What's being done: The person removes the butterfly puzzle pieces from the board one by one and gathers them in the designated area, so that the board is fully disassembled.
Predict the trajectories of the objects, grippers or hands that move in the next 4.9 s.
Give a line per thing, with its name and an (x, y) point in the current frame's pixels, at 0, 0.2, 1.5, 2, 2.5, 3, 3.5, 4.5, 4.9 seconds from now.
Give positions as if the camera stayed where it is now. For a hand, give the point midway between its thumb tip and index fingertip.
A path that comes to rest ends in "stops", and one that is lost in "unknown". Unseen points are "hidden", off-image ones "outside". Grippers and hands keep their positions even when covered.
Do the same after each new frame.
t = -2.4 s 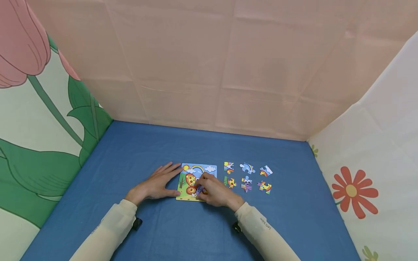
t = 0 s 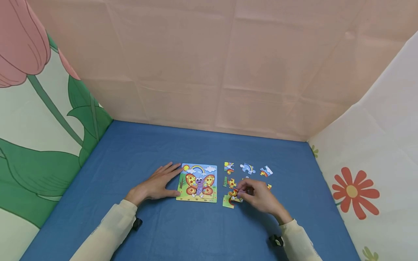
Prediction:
puzzle piece with purple butterfly body: (236, 196) (241, 200) (246, 203) stops
right hand: (234, 194) (239, 197) (242, 199) (242, 199) (242, 198) (239, 193) (221, 189) (203, 191) (203, 191)

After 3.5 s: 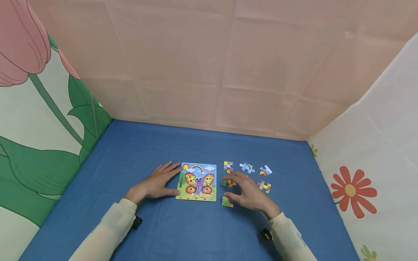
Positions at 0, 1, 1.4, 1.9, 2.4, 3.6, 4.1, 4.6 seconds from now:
corner puzzle piece with orange wing: (208, 191) (206, 191) (206, 191) (206, 190) (207, 190) (210, 189) (222, 189) (238, 193)
right hand: (221, 188) (203, 189) (203, 190) (203, 190) (203, 190) (207, 186) (220, 185) (238, 188)

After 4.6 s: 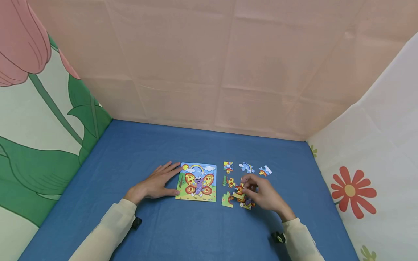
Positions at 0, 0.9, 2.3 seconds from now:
corner puzzle piece with orange wing: (239, 193) (267, 204) (266, 203)
right hand: (238, 189) (265, 200) (262, 200)

